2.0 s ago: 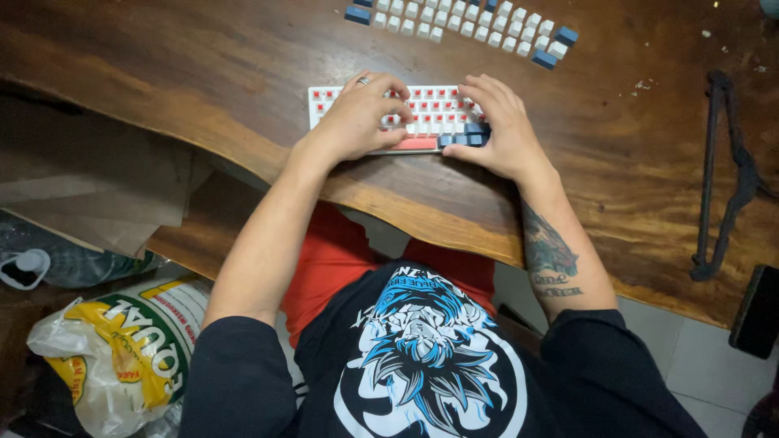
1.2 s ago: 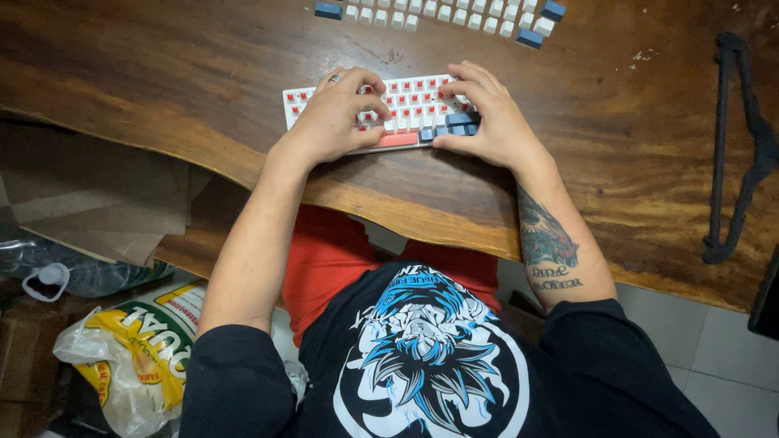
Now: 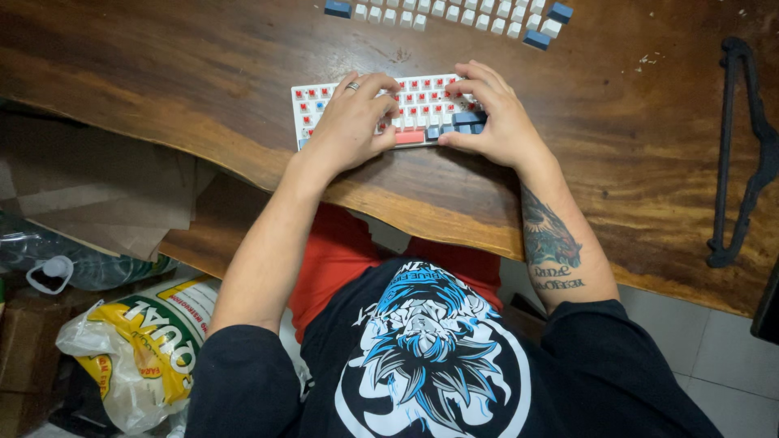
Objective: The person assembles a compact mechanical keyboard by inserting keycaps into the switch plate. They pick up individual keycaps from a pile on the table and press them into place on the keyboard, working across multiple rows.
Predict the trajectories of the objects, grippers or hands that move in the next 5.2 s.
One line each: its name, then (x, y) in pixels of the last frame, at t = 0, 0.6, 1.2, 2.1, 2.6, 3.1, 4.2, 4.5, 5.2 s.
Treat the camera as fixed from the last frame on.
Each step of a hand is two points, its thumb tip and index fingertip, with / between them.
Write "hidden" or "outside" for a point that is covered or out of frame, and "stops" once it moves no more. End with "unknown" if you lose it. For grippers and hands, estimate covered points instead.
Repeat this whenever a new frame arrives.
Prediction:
left hand: (391, 128)/(388, 118) (392, 130)/(389, 118) (400, 136)/(400, 111) (401, 149)/(385, 84) (403, 147)/(387, 84) (403, 146)/(390, 83) (406, 145)/(388, 83) (407, 145)/(388, 84) (398, 136)/(398, 119)
right hand: (443, 144)/(451, 91) (443, 144)/(450, 92) (442, 144)/(450, 91) (421, 133)/(415, 117) (421, 129)/(419, 113) (420, 127)/(422, 114) (418, 128)/(421, 116) (417, 129)/(420, 117) (429, 145)/(431, 98)

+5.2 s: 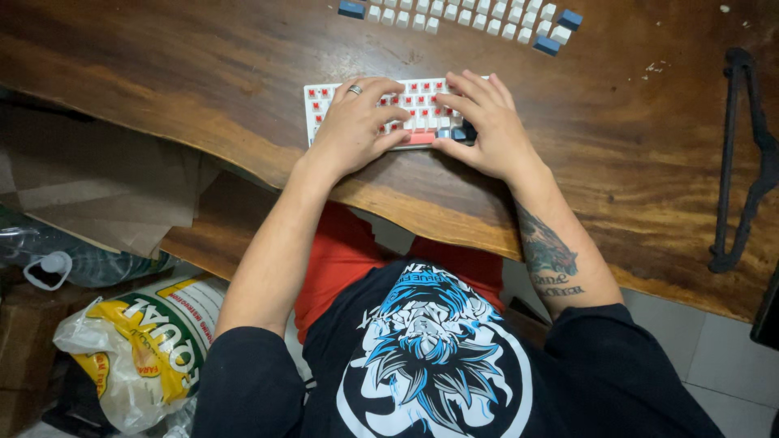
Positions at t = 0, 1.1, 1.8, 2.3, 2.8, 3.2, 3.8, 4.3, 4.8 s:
left hand: (406, 137)/(405, 119) (398, 132)/(402, 120) (401, 132)/(399, 120) (401, 130)/(399, 121) (398, 127)/(398, 123) (405, 135)/(405, 103) (408, 145)/(402, 123) stops

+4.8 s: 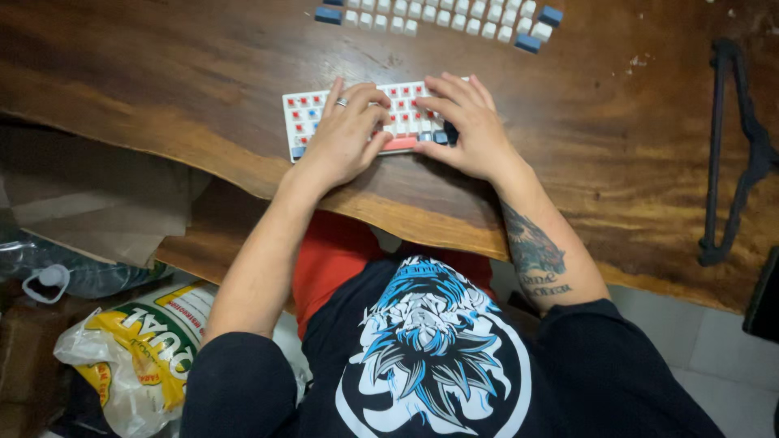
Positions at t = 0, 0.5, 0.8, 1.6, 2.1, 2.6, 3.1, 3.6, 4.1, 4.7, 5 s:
left hand: (389, 138)/(384, 125) (391, 141)/(384, 126) (381, 135)/(381, 120) (386, 136)/(384, 125) (386, 137)/(384, 126) (386, 135)/(385, 122) (391, 141)/(388, 109) (386, 158)/(376, 100) (391, 150)/(376, 98) stops
right hand: (418, 150)/(420, 103) (419, 149)/(419, 103) (420, 148)/(419, 103) (420, 149)/(421, 102) (421, 150)/(422, 104) (421, 150)/(421, 103) (421, 150)/(421, 103) (417, 146)/(417, 103) (398, 140)/(393, 122) (399, 136)/(400, 120) (397, 135)/(401, 118)

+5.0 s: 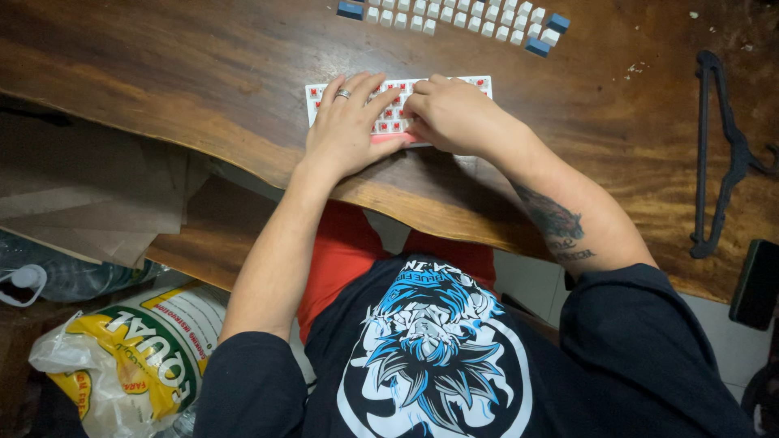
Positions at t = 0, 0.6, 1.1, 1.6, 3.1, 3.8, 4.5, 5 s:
left hand: (407, 145)/(396, 90) (405, 144)/(395, 91) (405, 145)/(395, 91) (402, 137)/(396, 105) (398, 132)/(397, 123) stops
right hand: (413, 132)/(417, 115) (412, 130)/(412, 115) (410, 133)/(415, 119) (416, 131)/(415, 115) (430, 140)/(432, 113) stops

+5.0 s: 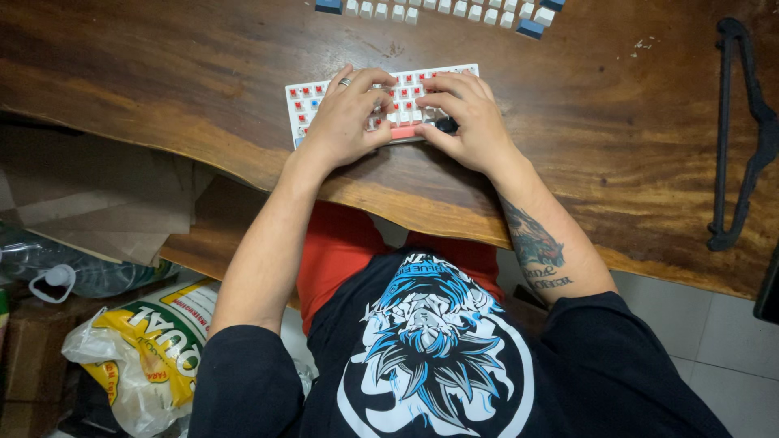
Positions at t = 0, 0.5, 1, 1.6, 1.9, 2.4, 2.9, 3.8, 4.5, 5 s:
white keycap: (393, 118) (393, 118) (393, 118) (393, 118) (393, 118) (393, 118) (391, 105) (404, 97) (433, 28) (427, 23)
left hand: (387, 124)/(382, 114) (389, 124)/(383, 113) (387, 124)/(384, 117) (389, 127)/(384, 115) (389, 126)/(385, 116) (389, 124)/(383, 114) (383, 111)/(382, 99) (385, 112)/(381, 90) stops
right hand: (420, 132)/(422, 104) (420, 131)/(420, 103) (419, 131)/(421, 102) (421, 131)/(421, 102) (421, 131)/(423, 103) (421, 132)/(421, 104) (408, 124)/(405, 98) (409, 105)/(415, 90) (440, 34)/(447, 26) (431, 29)/(443, 16)

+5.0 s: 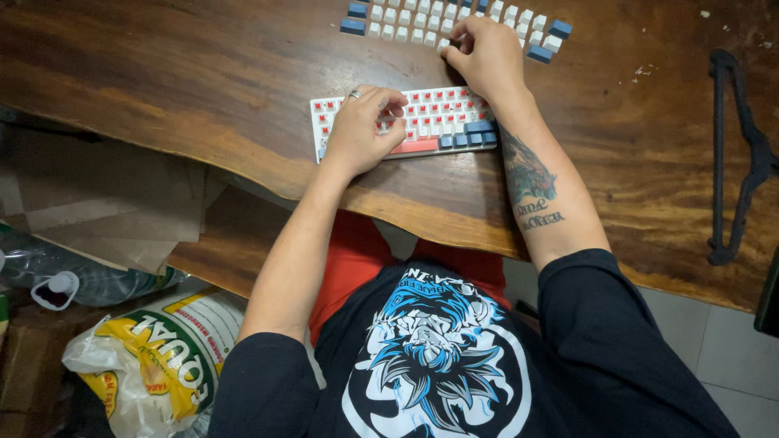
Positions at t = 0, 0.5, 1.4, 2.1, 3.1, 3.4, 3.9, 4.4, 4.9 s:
left hand: (400, 123)/(401, 106) (401, 125)/(402, 107) (402, 123)/(400, 106) (415, 139)/(420, 127) (415, 143)/(417, 128) (415, 141)/(418, 129) (416, 139)/(416, 128) (418, 141)/(416, 124) (410, 171)/(410, 92)
right hand: (446, 50)/(458, 39) (446, 46)/(456, 39) (463, 95)/(468, 83) (448, 147)/(450, 120) (445, 160)/(448, 121) (444, 159)/(447, 123) (445, 158)/(447, 122) (445, 156)/(448, 121) (456, 163)/(455, 123)

